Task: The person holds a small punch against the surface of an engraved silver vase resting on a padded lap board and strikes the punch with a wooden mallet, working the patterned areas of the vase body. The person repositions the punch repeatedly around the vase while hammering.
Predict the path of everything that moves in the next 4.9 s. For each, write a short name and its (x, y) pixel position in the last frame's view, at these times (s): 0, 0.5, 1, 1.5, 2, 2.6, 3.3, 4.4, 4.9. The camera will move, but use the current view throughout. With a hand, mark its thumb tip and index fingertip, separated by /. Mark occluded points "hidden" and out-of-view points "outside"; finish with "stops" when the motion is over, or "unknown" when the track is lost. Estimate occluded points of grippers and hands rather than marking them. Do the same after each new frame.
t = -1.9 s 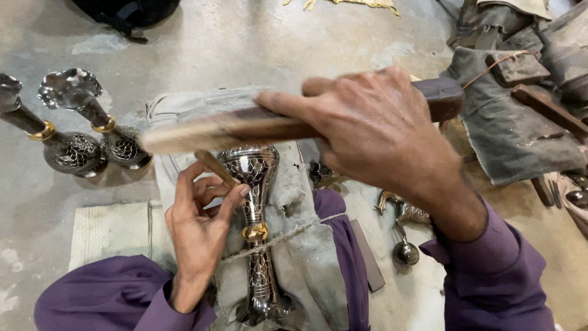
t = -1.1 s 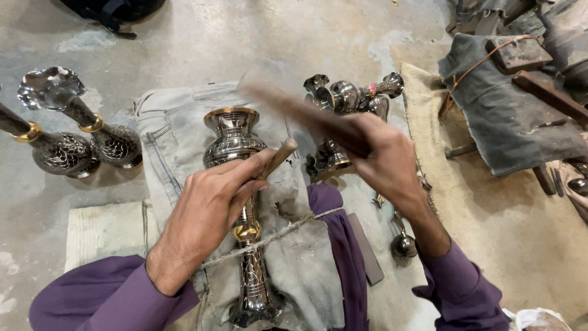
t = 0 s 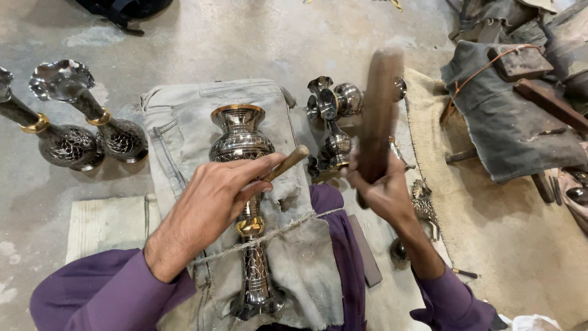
flat wooden mallet: (379, 124) (346, 174) (353, 123) (338, 111) (296, 99) (332, 160) (335, 148) (283, 306) (306, 291)
small engraving punch: (284, 165) (290, 186) (283, 168) (261, 163) (235, 162) (278, 174) (276, 163) (199, 222) (209, 225)
left hand: (272, 188)/(283, 151) (269, 201)/(294, 172) (270, 192)/(281, 153) (254, 186)/(255, 147) (247, 184)/(229, 152) (265, 197)/(274, 163) (263, 188)/(271, 149) (220, 238)/(201, 210) (228, 238)/(207, 217)
right hand: (344, 170)/(349, 156) (352, 185)/(352, 167) (361, 169)/(368, 134) (361, 143)/(358, 95) (348, 123)/(317, 74) (362, 179)/(358, 148) (353, 178)/(356, 138) (292, 305)/(271, 290) (266, 304)/(269, 297)

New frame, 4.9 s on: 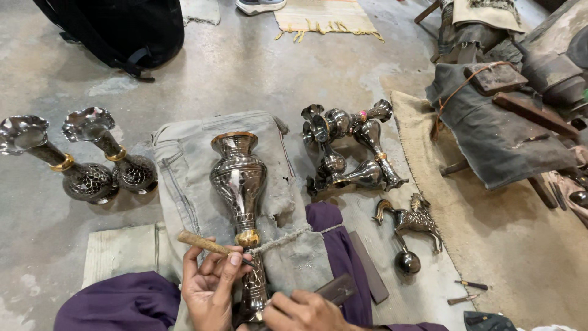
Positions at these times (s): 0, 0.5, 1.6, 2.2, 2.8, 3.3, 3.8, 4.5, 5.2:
flat wooden mallet: (311, 308) (372, 213) (293, 129) (276, 129) (315, 141) (275, 129) (304, 140) (324, 178) (302, 165)
small engraving punch: (215, 247) (192, 196) (236, 176) (222, 184) (231, 180) (236, 178) (258, 176) (281, 190) (234, 181)
left hand: (233, 258)/(212, 240) (211, 212)/(190, 190) (244, 196)/(228, 168) (240, 200)/(216, 177) (245, 196)/(223, 173) (247, 194)/(230, 169) (255, 198)/(250, 168) (267, 207)/(283, 179) (247, 199)/(225, 173)
right hand: (272, 323)/(274, 316) (317, 254)/(332, 230) (329, 137)/(297, 105) (302, 135)/(254, 115) (329, 157)/(298, 124) (312, 153)/(279, 114) (337, 165)/(315, 136) (353, 207)/(347, 174) (336, 192)/(316, 150)

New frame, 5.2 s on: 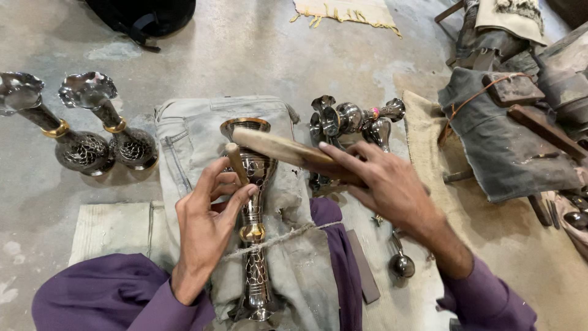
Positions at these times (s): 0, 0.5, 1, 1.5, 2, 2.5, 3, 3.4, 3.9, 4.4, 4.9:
flat wooden mallet: (311, 158) (277, 97) (327, 137) (330, 152) (366, 184) (341, 167) (348, 111) (301, 104) (279, 107) (334, 125) (314, 106)
small engraving punch: (239, 167) (246, 170) (249, 169) (275, 173) (293, 190) (252, 166) (253, 168) (246, 166) (228, 174) (243, 170) (250, 171)
left hand: (251, 187)/(231, 158) (255, 191)/(237, 160) (257, 190)/(242, 157) (267, 195)/(269, 160) (275, 207)/(293, 181) (254, 190)/(246, 157) (252, 192)/(247, 155) (252, 192)/(241, 161) (245, 193)/(222, 163) (253, 192)/(237, 160) (254, 197)/(243, 161)
right hand: (341, 189)/(326, 145) (342, 144)/(309, 80) (347, 152)/(322, 118) (366, 180)/(347, 131) (367, 204)/(385, 175) (362, 200)/(357, 155) (368, 152)/(357, 98) (340, 134)/(331, 81) (322, 118)/(294, 74) (346, 145)/(331, 103) (359, 148)/(345, 93)

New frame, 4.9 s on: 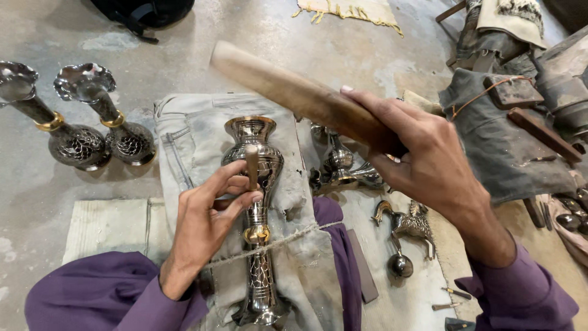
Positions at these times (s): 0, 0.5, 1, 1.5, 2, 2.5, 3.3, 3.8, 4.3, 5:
flat wooden mallet: (322, 106) (326, 94) (324, 127) (340, 131) (303, 248) (299, 313) (355, 211) (314, 141) (311, 129) (300, 134)
small engraving punch: (253, 170) (253, 175) (249, 171) (249, 174) (184, 203) (211, 236) (239, 171) (251, 168) (247, 165) (223, 178)
left hand: (256, 196)/(245, 159) (249, 199)/(249, 161) (252, 195)/(244, 159) (251, 198)/(246, 160) (212, 223)/(178, 196) (233, 250)/(206, 229) (246, 192)/(237, 157) (250, 192)/(243, 155) (249, 192)/(240, 156) (244, 198)/(215, 170)
right hand: (366, 149)/(355, 93) (368, 142)/(364, 84) (363, 154)/(347, 107) (359, 149)/(345, 108) (322, 271)/(316, 243) (274, 324)/(269, 307) (297, 264)/(304, 247) (352, 173)/(339, 130) (342, 144)/(321, 109) (312, 129)/(274, 106)

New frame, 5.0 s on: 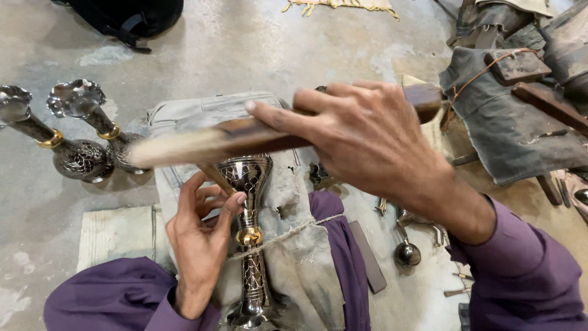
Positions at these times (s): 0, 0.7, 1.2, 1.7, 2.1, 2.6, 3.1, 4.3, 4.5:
flat wooden mallet: (285, 131) (325, 132) (252, 111) (256, 109) (301, 132) (314, 146) (329, 165) (345, 165) (366, 97)
small engraving punch: (219, 179) (220, 174) (225, 173) (228, 172) (236, 172) (261, 173) (283, 176) (244, 133) (245, 136)
left hand: (240, 197)/(210, 172) (240, 191)/(213, 165) (242, 191)/(216, 166) (245, 191)/(220, 164) (247, 193)/(227, 164) (255, 193)/(255, 165) (270, 199)/(282, 167) (254, 153)/(240, 121) (254, 154)/(237, 120)
right hand: (297, 124)/(255, 105) (336, 137)/(307, 114) (316, 130)/(280, 83) (316, 132)/(284, 82) (324, 134)/(298, 111) (344, 152)/(322, 121) (356, 195)/(353, 166) (324, 208)/(329, 188) (351, 180)/(375, 134)

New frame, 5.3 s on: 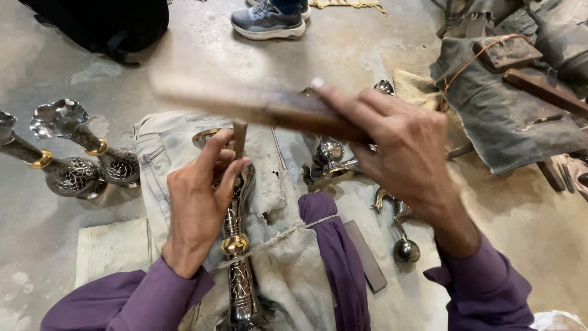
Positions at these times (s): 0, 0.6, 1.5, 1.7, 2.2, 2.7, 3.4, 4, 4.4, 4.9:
flat wooden mallet: (294, 110) (314, 123) (332, 171) (329, 166) (338, 126) (306, 76) (298, 122) (330, 112) (331, 148) (336, 173)
small engraving punch: (239, 143) (269, 140) (292, 162) (254, 131) (263, 134) (246, 136) (234, 151) (269, 142) (280, 154) (286, 151)
left hand: (246, 159)/(235, 128) (262, 157)/(271, 125) (260, 164)/(293, 154) (251, 156)/(251, 120) (252, 158)/(260, 122) (247, 161)/(239, 121) (237, 165)/(224, 137) (260, 165)/(269, 133) (265, 172)/(282, 142) (265, 162)/(289, 149)
right hand: (344, 127)/(326, 86) (353, 170)/(343, 121) (330, 214)/(338, 179) (329, 204)/(338, 169) (364, 162)/(355, 114) (341, 129)/(350, 71) (340, 126)/(309, 97) (359, 156)/(356, 108) (345, 191)/(352, 154) (334, 208)/(341, 181)

